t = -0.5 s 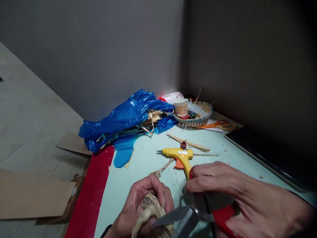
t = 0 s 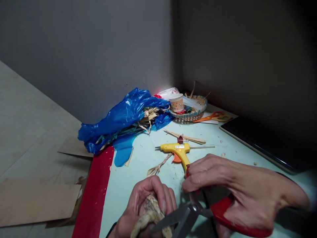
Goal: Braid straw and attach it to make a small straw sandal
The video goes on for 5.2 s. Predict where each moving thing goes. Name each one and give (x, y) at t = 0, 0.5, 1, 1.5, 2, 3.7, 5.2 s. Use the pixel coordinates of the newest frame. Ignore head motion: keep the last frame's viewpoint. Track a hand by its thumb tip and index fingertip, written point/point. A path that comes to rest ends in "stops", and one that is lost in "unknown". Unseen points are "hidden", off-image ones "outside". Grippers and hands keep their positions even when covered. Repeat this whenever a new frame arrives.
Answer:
small woven straw sandal: (151, 217) (153, 219) (155, 220) (164, 207) (162, 189) (170, 184) (185, 199)
red-handled scissors: (204, 212) (206, 212) (208, 212) (202, 168) (198, 135) (204, 136) (204, 136)
left hand: (155, 216)/(162, 212) (157, 219)/(162, 213) (159, 223)/(166, 218) (155, 190)/(151, 182) (159, 174)/(159, 173) (169, 183)/(163, 178) (184, 191)/(179, 197)

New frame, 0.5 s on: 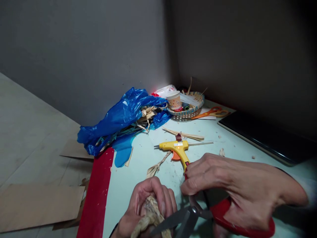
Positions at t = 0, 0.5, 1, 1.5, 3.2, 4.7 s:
small woven straw sandal: (151, 218) (152, 219) (162, 206) (161, 188) (167, 182) (184, 197)
red-handled scissors: (202, 209) (204, 209) (198, 166) (195, 132) (200, 133) (200, 133)
left hand: (153, 218)/(160, 212) (156, 222)/(163, 217) (152, 190)/(149, 182) (157, 173)/(158, 171) (166, 182)/(161, 177) (182, 189)/(178, 195)

